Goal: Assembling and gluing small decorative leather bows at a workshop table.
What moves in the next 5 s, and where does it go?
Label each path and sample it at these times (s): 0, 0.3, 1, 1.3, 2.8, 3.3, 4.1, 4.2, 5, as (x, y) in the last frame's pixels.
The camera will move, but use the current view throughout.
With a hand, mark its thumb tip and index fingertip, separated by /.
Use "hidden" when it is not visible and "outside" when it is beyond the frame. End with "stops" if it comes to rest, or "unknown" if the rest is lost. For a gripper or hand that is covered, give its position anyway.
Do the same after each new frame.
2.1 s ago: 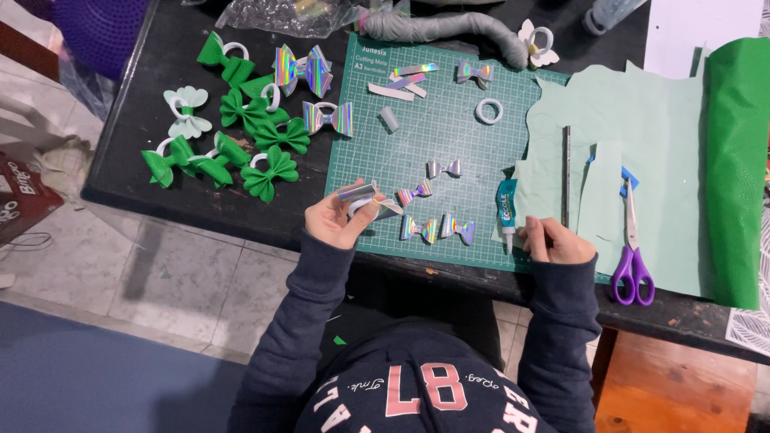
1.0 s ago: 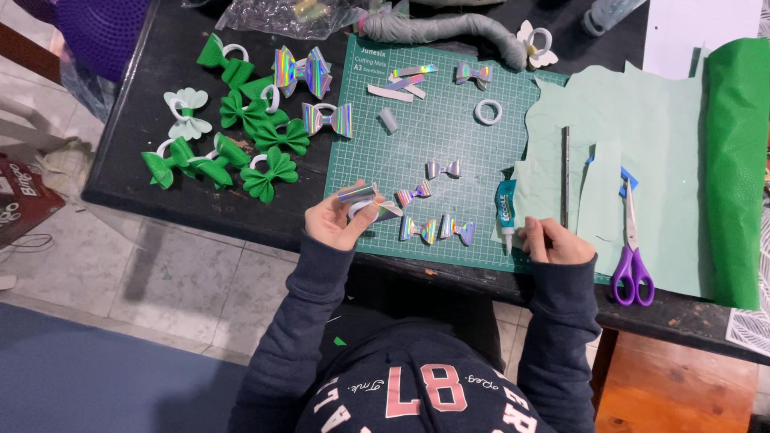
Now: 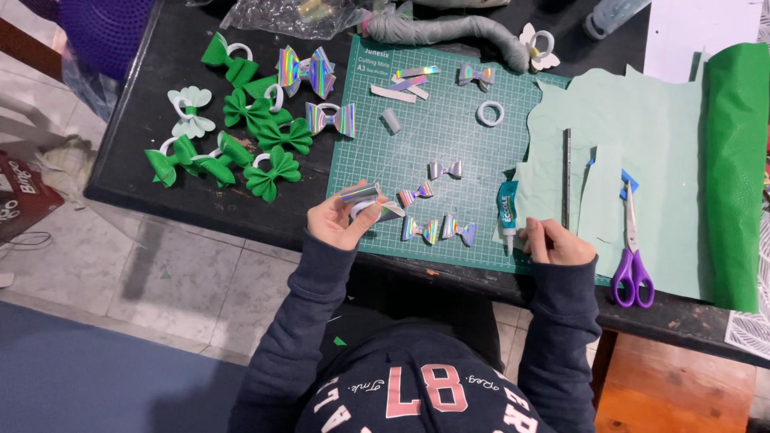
large holographic bow with white hair tie: (367, 201) (367, 217) (412, 262) (417, 270) (423, 289) (421, 261) (323, 147) (322, 149) (327, 153)
teal glue tube: (508, 213) (508, 213) (508, 213) (508, 213) (508, 213) (508, 213) (508, 213) (508, 213) (531, 222)
left hand: (376, 209)/(369, 187) (377, 226)/(376, 207) (415, 270)/(418, 244) (426, 287)/(425, 260) (418, 286)/(417, 276) (396, 261)/(397, 232) (320, 156)/(291, 140) (318, 155)/(287, 138) (444, 282)/(424, 229)
right hand: (531, 219)/(526, 230) (531, 221)/(528, 230) (429, 283)/(441, 259) (434, 284)/(445, 264) (441, 305)/(444, 265) (432, 288)/(458, 250) (561, 227)/(580, 216) (561, 223)/(575, 214) (543, 216)/(545, 205)

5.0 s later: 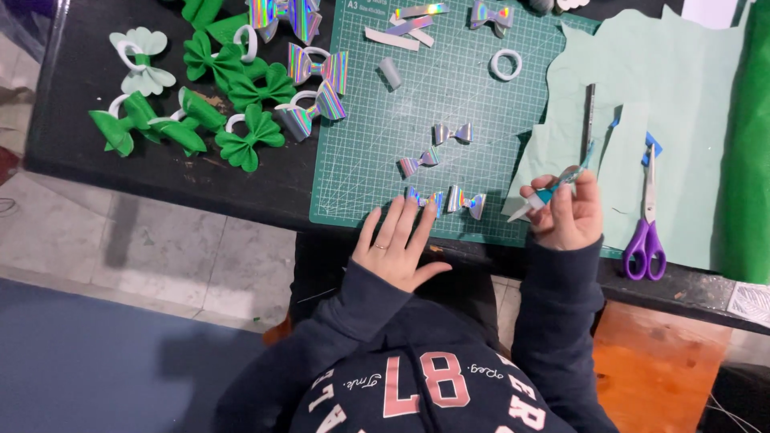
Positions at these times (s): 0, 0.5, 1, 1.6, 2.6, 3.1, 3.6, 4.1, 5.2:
teal glue tube: (547, 194) (494, 196) (471, 189) (467, 192) (470, 191) (472, 192) (472, 193) (471, 194) (557, 171)
left hand: (449, 262)/(430, 205) (454, 263)/(433, 204) (457, 264)/(434, 208) (456, 262)/(435, 208) (458, 263)/(438, 209) (459, 265)/(438, 210) (459, 265)/(438, 209) (459, 265)/(438, 210) (418, 181)/(413, 157)
right hand: (562, 188)/(566, 174) (488, 205)/(485, 192) (465, 197)/(463, 187) (460, 199)/(456, 189) (461, 197)/(457, 189) (462, 197)/(459, 189) (461, 196)/(459, 189) (462, 197)/(459, 188) (557, 172)/(574, 152)

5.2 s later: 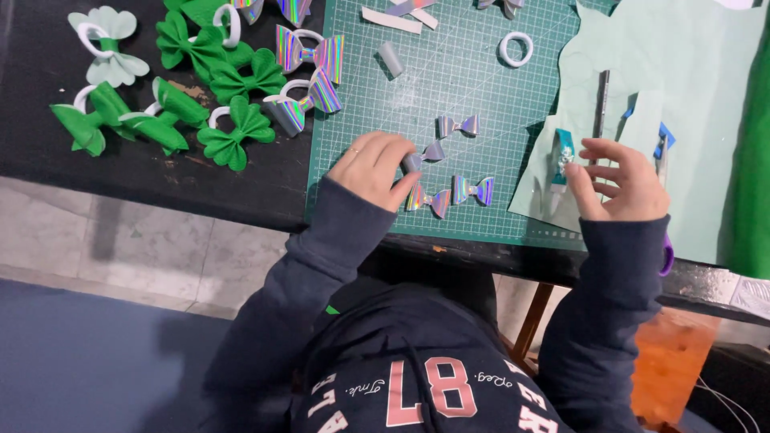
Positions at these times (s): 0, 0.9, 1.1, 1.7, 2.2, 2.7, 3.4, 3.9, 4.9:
small holographic bow: (422, 156) (441, 203) (440, 201) (435, 202) (437, 200) (435, 199) (439, 200) (437, 197) (445, 194)
left hand: (415, 178)/(408, 152) (424, 216)/(432, 201) (421, 215)/(431, 200) (417, 215)/(428, 204) (420, 211)/(428, 198) (412, 211)/(428, 195) (419, 226)/(432, 193) (412, 236)/(432, 193) (420, 242)/(436, 191)
right hand: (567, 167)/(586, 145) (458, 219)/(458, 204) (458, 218)/(456, 204) (457, 215)/(452, 204) (457, 213)/(450, 200) (458, 216)/(448, 199) (462, 216)/(450, 198) (467, 222)/(451, 198) (459, 227)/(454, 205)

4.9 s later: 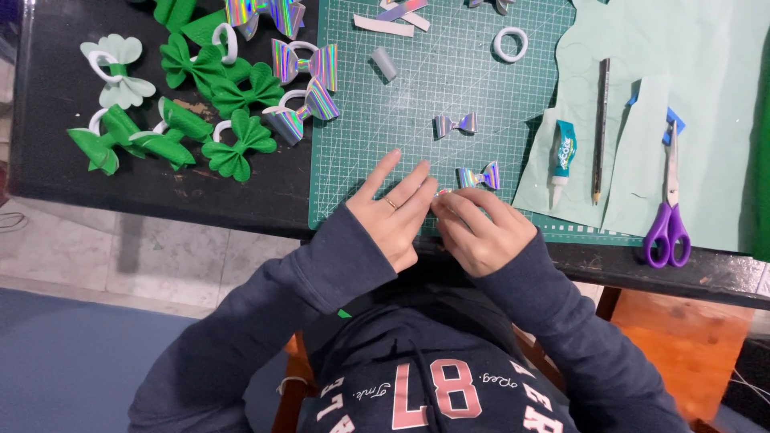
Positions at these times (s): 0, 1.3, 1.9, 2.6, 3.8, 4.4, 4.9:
left hand: (412, 245)/(424, 192) (412, 212)/(424, 197) (405, 210)/(421, 196) (401, 237)/(417, 196) (407, 240)/(418, 195) stops
right hand: (449, 228)/(441, 206) (449, 230)/(440, 206) (450, 229)/(440, 205) (450, 233)/(437, 201) (434, 247)/(435, 201) stops

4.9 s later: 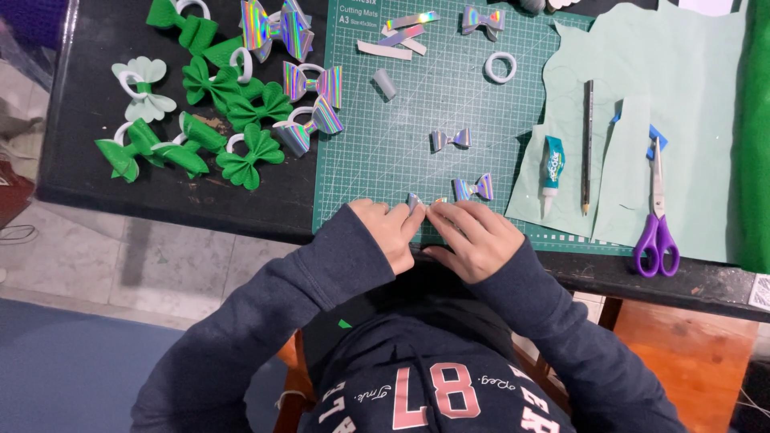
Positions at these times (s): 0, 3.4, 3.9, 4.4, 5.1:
left hand: (408, 249)/(416, 202) (430, 255)/(419, 200) (436, 261)/(422, 208) (430, 261)/(418, 209) (425, 257)/(416, 207)
right hand: (433, 252)/(432, 208) outside unknown

